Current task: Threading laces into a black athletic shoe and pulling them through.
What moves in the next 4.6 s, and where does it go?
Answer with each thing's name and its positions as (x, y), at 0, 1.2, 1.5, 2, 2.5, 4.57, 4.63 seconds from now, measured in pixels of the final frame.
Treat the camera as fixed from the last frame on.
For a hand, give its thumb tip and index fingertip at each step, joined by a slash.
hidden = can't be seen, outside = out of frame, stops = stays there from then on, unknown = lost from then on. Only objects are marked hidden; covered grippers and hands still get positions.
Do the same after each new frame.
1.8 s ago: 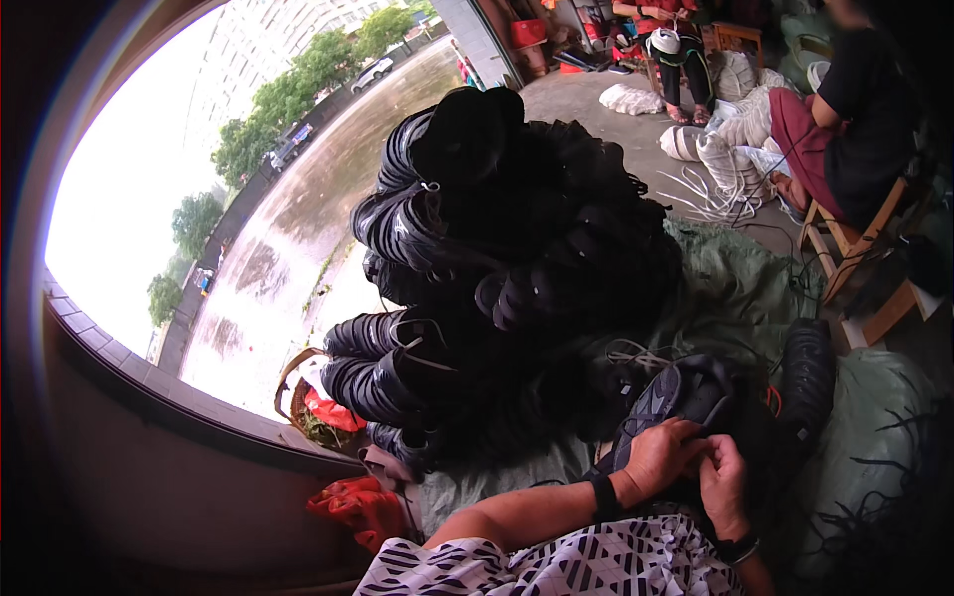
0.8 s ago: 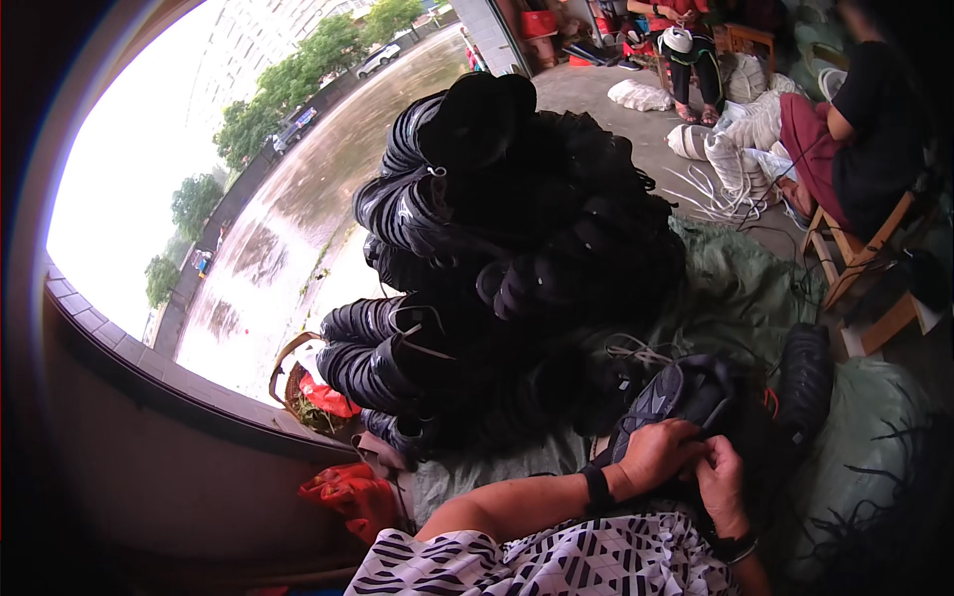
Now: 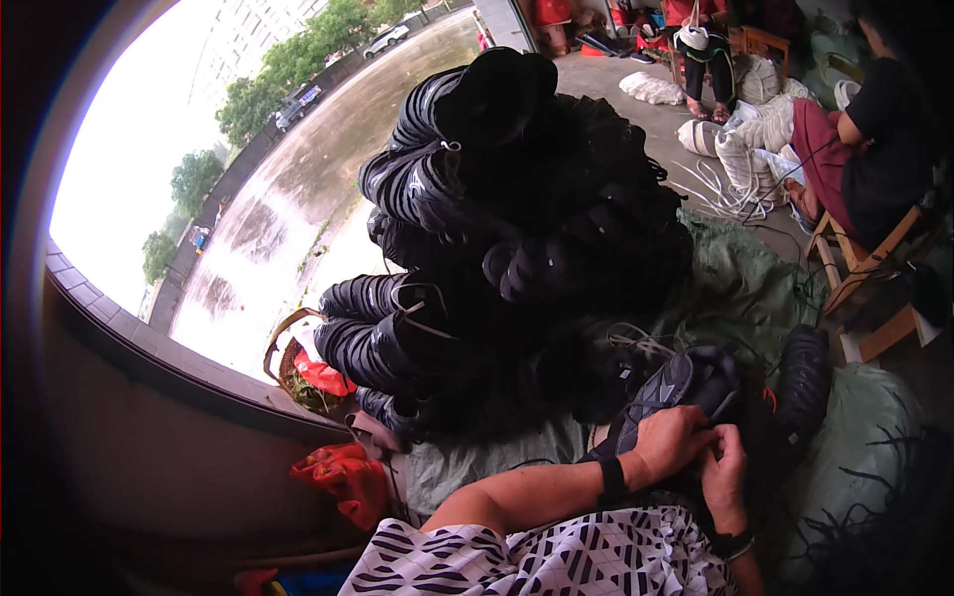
dark gray athletic shoe upper: (680, 392) (677, 400) (679, 400) (683, 409) (680, 404) (675, 412) (677, 405)
dark gray shoelace: (648, 405) (645, 409) (645, 409) (648, 416) (704, 436) (656, 402) (660, 397)
left hand: (711, 433)/(699, 427) (698, 439)/(700, 433) (694, 444)/(697, 432) (689, 461)/(699, 433) (670, 442)/(688, 435) (663, 479)/(693, 447) (672, 469)/(692, 440)

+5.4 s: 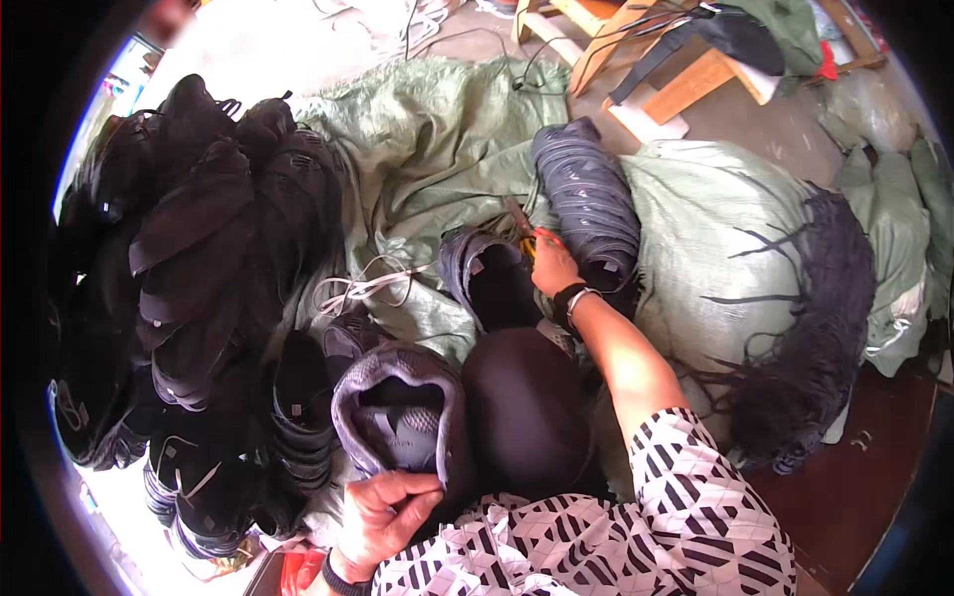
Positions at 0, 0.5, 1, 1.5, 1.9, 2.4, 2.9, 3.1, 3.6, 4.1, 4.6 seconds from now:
dark gray athletic shoe upper: (405, 444) (403, 440) (409, 425) (415, 426) (412, 425) (412, 425) (408, 439) (409, 447) (412, 452) (408, 450) (416, 447)
scissors with orange and yellow handles: (529, 234) (533, 238) (623, 391) (565, 506) (559, 504) (561, 497) (545, 494) (552, 477) (547, 481) (542, 479) (566, 480)
left hand: (435, 497)/(436, 486) (439, 498)/(439, 486) (448, 464)/(442, 447) (449, 465)/(445, 439) (450, 463)/(445, 439) (451, 463)/(449, 437) (449, 484)/(446, 450) (449, 490)/(450, 450) (445, 505)/(456, 456) (443, 502)/(449, 459) (470, 505)/(465, 462)
right hand: (541, 259)/(541, 234) (538, 260)/(541, 228) (649, 422)/(591, 399) (570, 521)/(555, 524) (561, 519)/(544, 524) (549, 526)/(542, 504) (522, 542)/(549, 506) (532, 526)/(544, 484) (542, 493)/(535, 508) (532, 502)/(536, 502) (592, 463)/(538, 503)

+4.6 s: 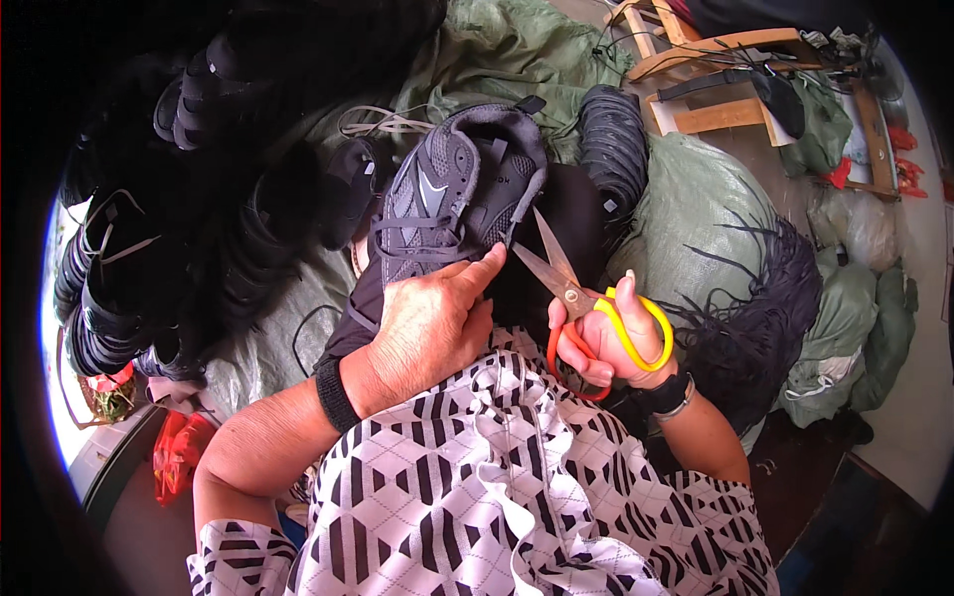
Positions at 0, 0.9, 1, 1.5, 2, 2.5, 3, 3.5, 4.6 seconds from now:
scissors with orange and yellow handles: (583, 302) (598, 308) (598, 313) (596, 313) (598, 306) (594, 304) (591, 311) (581, 313) (620, 215)
left hand: (474, 307)/(498, 247) (469, 320)/(512, 254) (467, 324)/(513, 256) (464, 321)/(509, 253) (461, 319)/(501, 249) (459, 312)/(503, 239) (463, 323)/(503, 248) (461, 318)/(506, 247) (439, 239)/(455, 184)
right hand: (627, 271)/(552, 317) (638, 280)/(566, 325) (641, 285)/(565, 334) (613, 326)/(570, 324) (589, 328)/(565, 311) (583, 330)/(561, 310) (569, 351)/(571, 292) (611, 304)/(547, 320) (623, 223)/(634, 212)

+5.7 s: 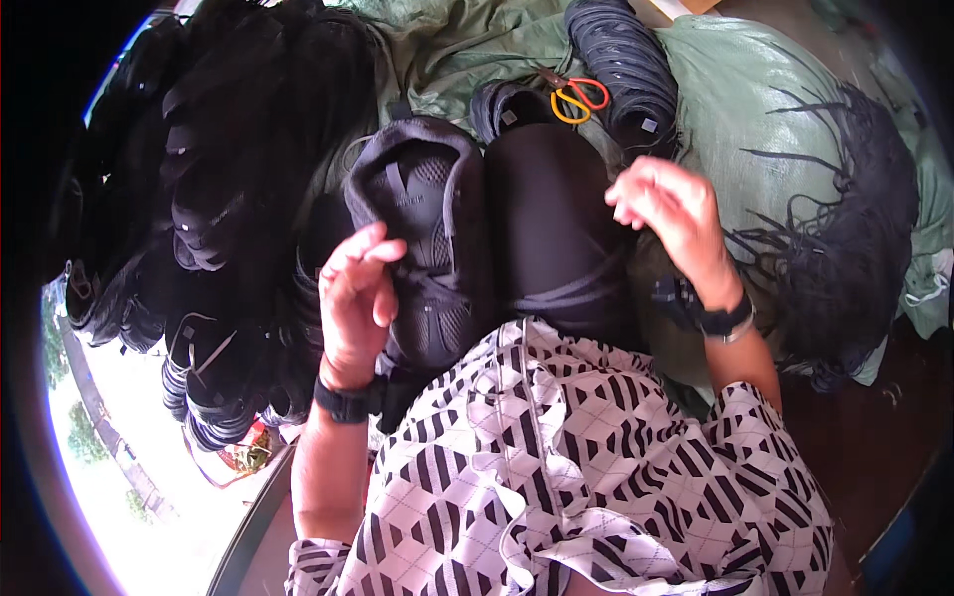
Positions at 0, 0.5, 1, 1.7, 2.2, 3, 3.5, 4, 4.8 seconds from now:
dark gray athletic shoe upper: (426, 243) (433, 246) (436, 242) (435, 244) (427, 223) (432, 220) (415, 214) (431, 220) (433, 222)
dark gray shoelace: (455, 291) (482, 283) (519, 256) (539, 227) (496, 248) (492, 245) (476, 240) (505, 238) (487, 246)
left hand: (362, 265)/(378, 228) (364, 248)/(383, 203) (371, 241)/(394, 201) (429, 242)/(426, 200) (443, 261)/(447, 228) (453, 260)/(465, 234) (454, 255)/(463, 234) (477, 263)/(480, 237) (480, 270)/(477, 237)
right hand: (623, 189)/(615, 199) (560, 276)/(571, 276) (900, 338)/(891, 324) (876, 302)/(882, 273) (507, 228)/(502, 219) (505, 246)/(518, 239) (485, 241)/(489, 236) (517, 233)/(521, 238) (499, 243)/(499, 242)

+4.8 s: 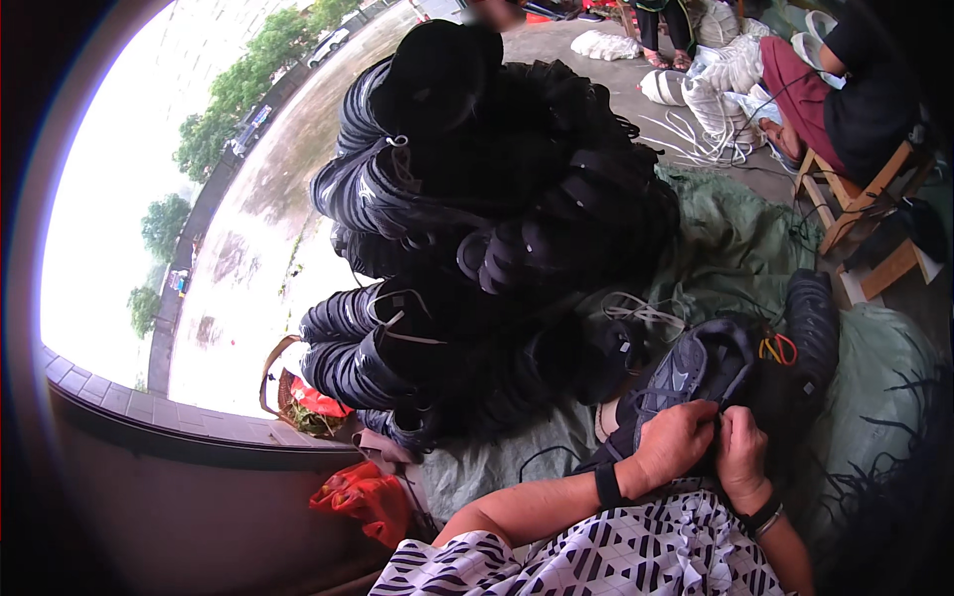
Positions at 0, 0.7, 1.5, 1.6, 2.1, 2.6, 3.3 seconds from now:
dark gray athletic shoe upper: (690, 384) (690, 388) (706, 379) (706, 380) (706, 400) stops
dark gray shoelace: (718, 416) (730, 412) (720, 416) (719, 420) (695, 386) (707, 353) (716, 395)
left hand: (708, 428)/(711, 408) (711, 428)/(719, 405) (713, 412)/(711, 409) (713, 414)/(709, 412) (694, 329)/(701, 335) (706, 340)/(710, 351) (704, 391)/(707, 385)
right hand: (725, 418)/(727, 416) (731, 414)/(737, 408) (727, 419)/(737, 413) (727, 423)/(738, 417) (721, 371)/(732, 349) (711, 346)/(716, 335) (747, 337)/(735, 354)

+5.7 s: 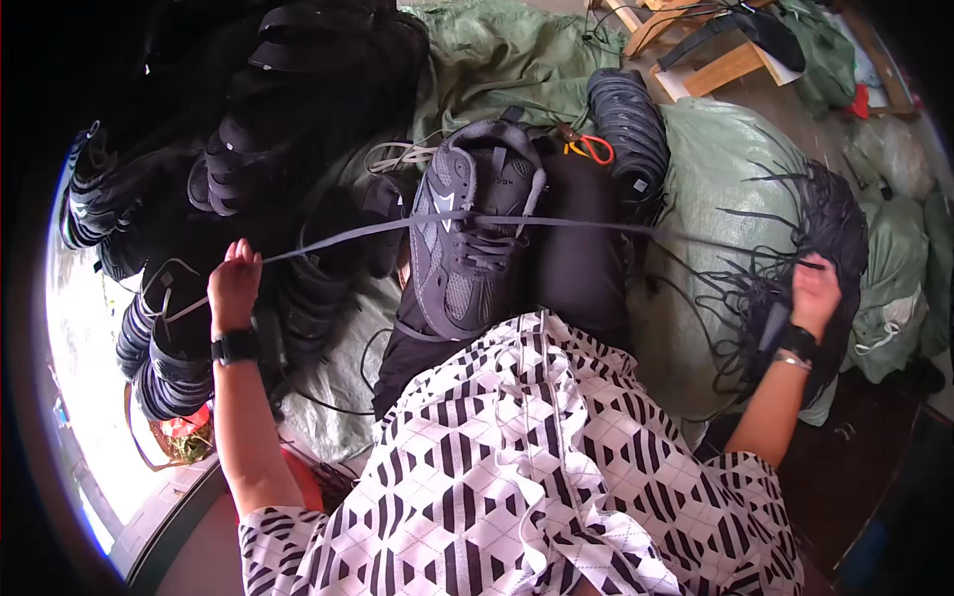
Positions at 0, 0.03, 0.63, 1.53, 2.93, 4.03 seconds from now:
dark gray athletic shoe upper: (474, 226) (474, 226) (462, 244) (461, 239) (466, 237) (459, 250)
dark gray shoelace: (484, 221) (481, 223) (489, 241) (491, 224) (478, 236) (520, 243)
left hand: (215, 261)/(218, 248) (229, 256)/(233, 243) (421, 248)/(446, 232) (444, 242)/(443, 230) (393, 200)/(394, 195) (499, 156)/(523, 149)
right hand: (819, 250)/(816, 241) (807, 256)/(803, 246) (531, 209)/(538, 216) (586, 158)/(580, 163) (519, 234)/(527, 236) (634, 235)/(607, 224)

